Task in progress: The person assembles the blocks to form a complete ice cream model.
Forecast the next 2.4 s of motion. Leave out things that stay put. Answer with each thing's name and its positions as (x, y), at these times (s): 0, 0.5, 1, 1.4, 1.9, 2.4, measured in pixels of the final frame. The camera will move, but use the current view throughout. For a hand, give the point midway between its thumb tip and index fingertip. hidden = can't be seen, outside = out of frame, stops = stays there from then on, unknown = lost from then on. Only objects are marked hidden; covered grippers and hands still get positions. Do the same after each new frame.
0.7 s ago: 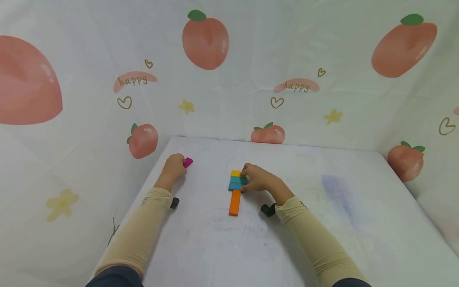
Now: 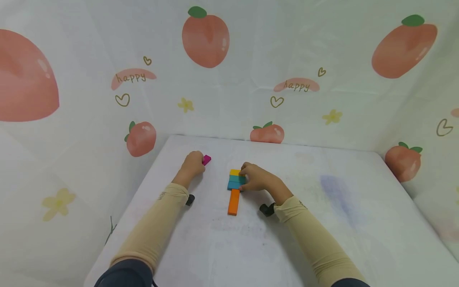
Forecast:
magenta block: (206, 160) (222, 162) (232, 163) (237, 165) stops
left hand: (199, 165) (216, 165) (226, 166) (230, 168) stops

